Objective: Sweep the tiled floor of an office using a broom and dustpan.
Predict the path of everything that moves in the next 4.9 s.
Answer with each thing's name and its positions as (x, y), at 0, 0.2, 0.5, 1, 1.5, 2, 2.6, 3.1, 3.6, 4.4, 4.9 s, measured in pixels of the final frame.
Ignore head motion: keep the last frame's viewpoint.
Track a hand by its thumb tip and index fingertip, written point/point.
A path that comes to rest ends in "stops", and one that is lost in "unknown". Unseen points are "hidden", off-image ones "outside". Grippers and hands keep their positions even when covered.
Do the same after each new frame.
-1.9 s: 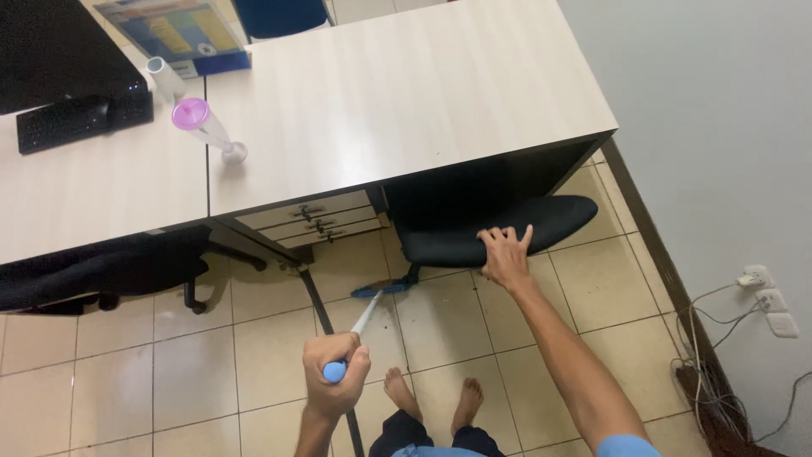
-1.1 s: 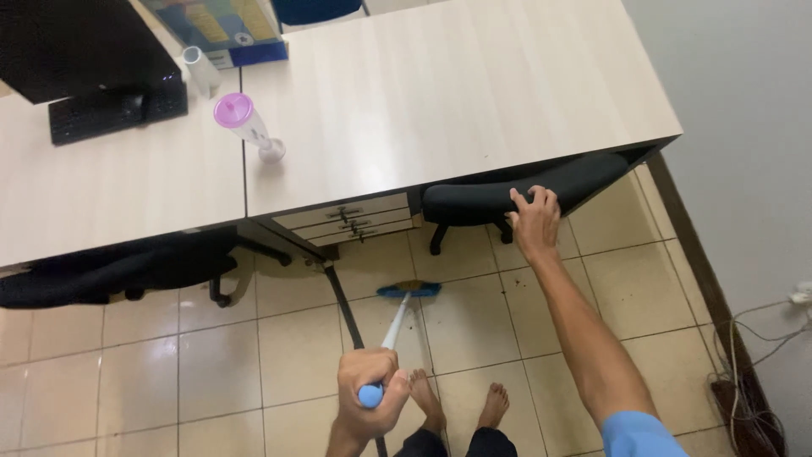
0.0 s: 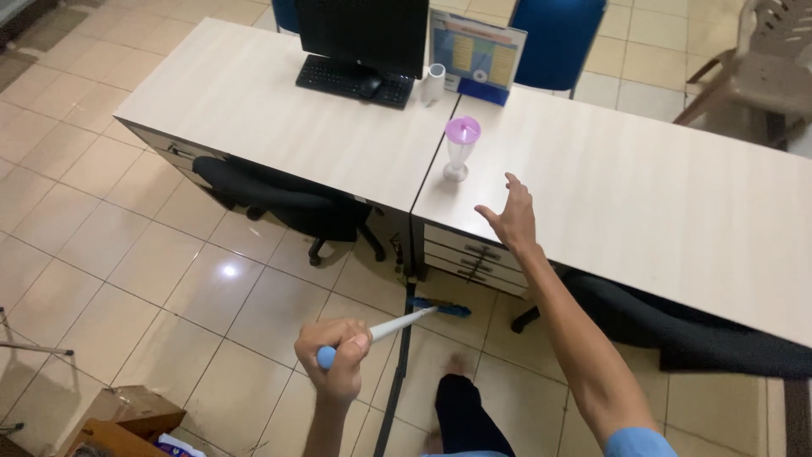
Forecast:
blue broom with white handle: (395, 325) (399, 276) (416, 180) (418, 154) (431, 198) (416, 132) (442, 277) outside outside outside outside
clear tumbler with purple lid: (459, 149) (459, 149) (459, 149) (470, 123) (492, 82) stops
left hand: (359, 339)/(343, 361) (364, 285)/(350, 305) (393, 177)/(378, 194) (401, 151)/(382, 166) (403, 192)/(398, 201) (427, 123)/(406, 136) (451, 246)/(430, 259) outside outside outside outside
right hand: (474, 210)/(508, 176) (461, 181)/(493, 145) (452, 152)/(480, 118) (460, 118)/(476, 94) (478, 75)/(498, 52) (474, 127)/(500, 97) (432, 289)/(437, 260) (579, 411)/(581, 430) outside (756, 454)/outside outside

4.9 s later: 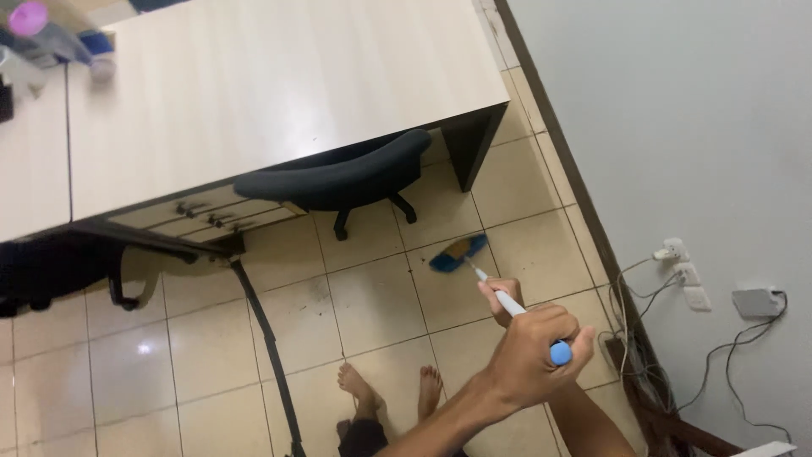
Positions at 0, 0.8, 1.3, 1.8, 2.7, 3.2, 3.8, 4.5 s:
blue broom with white handle: (504, 298) (221, 365) (169, 433) outside outside (378, 413) (144, 362) (242, 308)
left hand: (589, 339)/(557, 359) (279, 418)/(275, 427) outside outside outside outside (176, 361)/(164, 388) (201, 313)/(191, 331)
right hand: (476, 277)/(489, 291) (218, 352)/(231, 356) (216, 405)/(231, 400) outside outside (367, 390)/(387, 387) (174, 338)/(191, 344) (268, 274)/(279, 272)

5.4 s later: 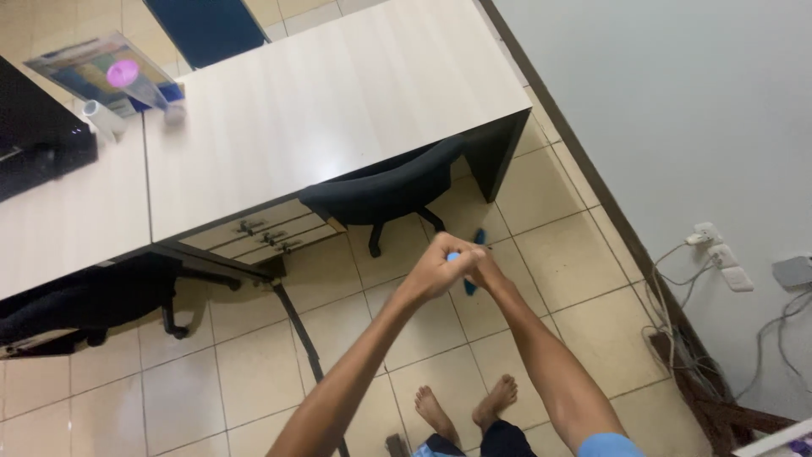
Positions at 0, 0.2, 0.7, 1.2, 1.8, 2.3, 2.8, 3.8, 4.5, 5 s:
blue broom with white handle: (464, 260) (462, 246) (505, 305) (548, 228) (555, 95) (611, 217) (608, 175) (681, 215) (646, 72) (657, 68)
left hand: (478, 254)/(466, 271) (495, 217)/(488, 244) (574, 268)/(554, 282) (611, 223)/(586, 231) (597, 43)/(574, 63) (666, 155)/(637, 164) (629, 159)/(608, 152) (737, 156)/(706, 164) (695, 25)/(670, 35) outside/(686, 11)
right hand: (452, 257)/(453, 248) (445, 261)/(448, 254) (466, 291)/(464, 276) (524, 236)/(522, 239) (536, 125)/(540, 122) (581, 238)/(582, 251) (580, 183)/(573, 184) (641, 232)/(639, 243) (607, 93)/(610, 108) (615, 94)/(615, 104)

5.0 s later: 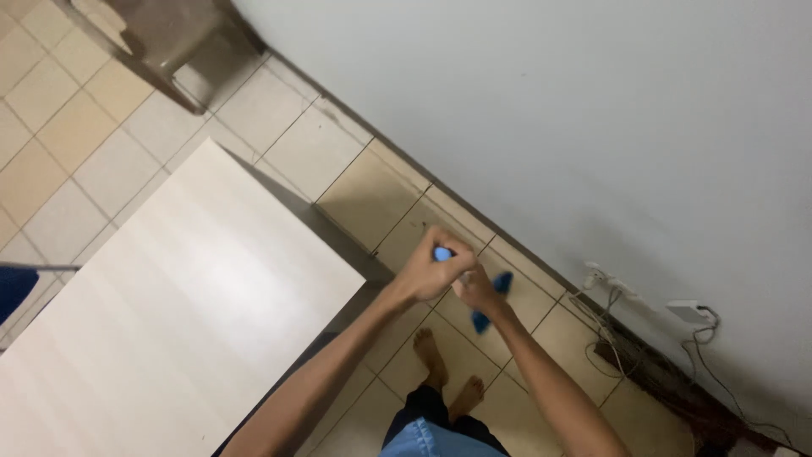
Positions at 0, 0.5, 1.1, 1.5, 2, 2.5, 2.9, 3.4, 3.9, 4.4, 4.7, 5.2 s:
blue broom with white handle: (462, 274) (390, 223) (383, 211) (360, 149) (415, 158) (325, 109) (274, 63) (242, 52) (201, 21) (227, 65) (170, 47) (196, 20)
left hand: (463, 247)/(454, 264) (396, 217)/(371, 231) (388, 192)/(367, 208) (374, 127)/(357, 148) (393, 97)/(391, 119) (340, 92)/(335, 109) outside outside outside outside/(173, 8) (169, 3)/(164, 22) outside
right hand: (439, 267)/(445, 274) (389, 226)/(385, 224) (387, 212)/(382, 212) (354, 165)/(347, 164) (407, 184)/(420, 193) (322, 134)/(331, 133) (306, 117)/(311, 120) (262, 87)/(257, 85) (239, 90)/(240, 87) (261, 101)/(256, 107) (198, 79)/(198, 75) (227, 63)/(237, 70)

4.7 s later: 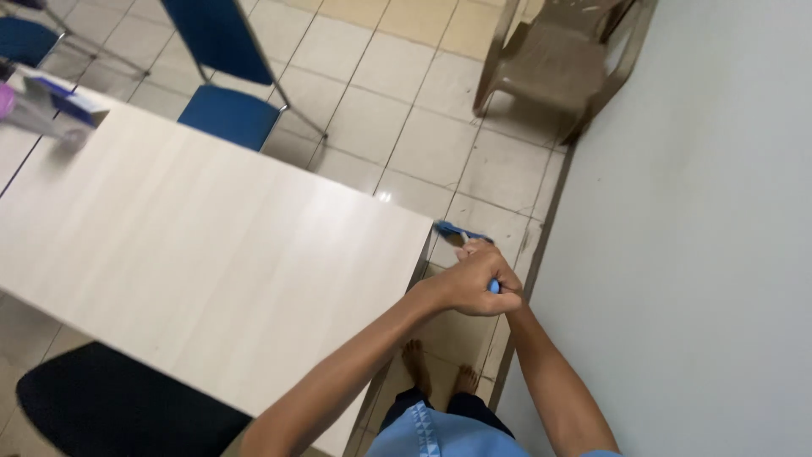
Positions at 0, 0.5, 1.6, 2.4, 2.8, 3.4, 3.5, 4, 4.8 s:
blue broom with white handle: (475, 255) (521, 252) (542, 84) outside (508, 33) outside outside (416, 49) outside
left hand: (508, 297)/(484, 298) (598, 201)/(556, 214) outside/(556, 30) outside outside outside outside outside outside
right hand: (464, 257)/(469, 253) (502, 249)/(500, 253) (518, 117)/(522, 124) (475, 19)/(477, 23) (486, 66)/(488, 76) (442, 23)/(456, 28) (428, 35)/(447, 38) (418, 89)/(412, 93) (436, 7)/(435, 16)

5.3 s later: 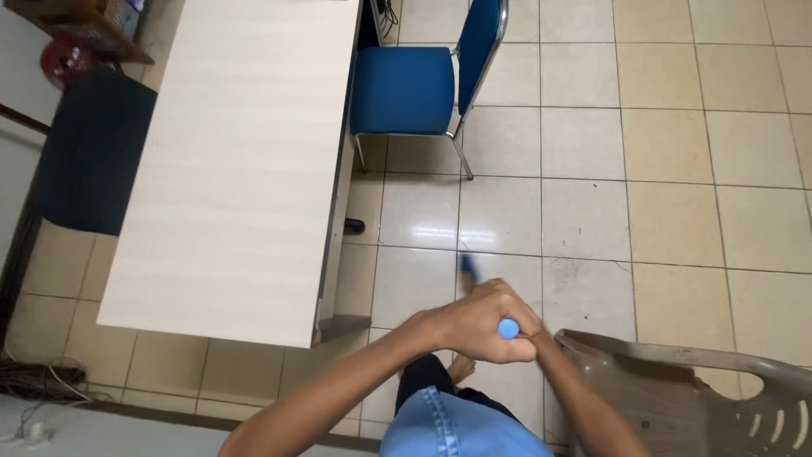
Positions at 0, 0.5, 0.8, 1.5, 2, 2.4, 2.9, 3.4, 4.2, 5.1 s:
blue broom with white handle: (482, 292) (475, 204) (411, 157) (507, 150) (445, 102) (466, 115) (541, 145) (533, 130) (670, 76) (619, 175)
left hand: (520, 343)/(496, 339) (544, 229)/(516, 230) (471, 182)/(453, 178) (494, 156)/(473, 151) (492, 128)/(475, 125) (483, 130)/(469, 123) (537, 135)/(520, 126) (618, 77)/(589, 80) outside (622, 147)/(626, 123)
right hand: (484, 305)/(479, 299) (447, 207)/(456, 201) (392, 163)/(396, 174) (490, 172)/(503, 175) (421, 115)/(427, 104) (447, 132)/(456, 131) (521, 161)/(529, 163) (495, 150)/(499, 139) (623, 103)/(624, 109) (587, 186)/(588, 192)

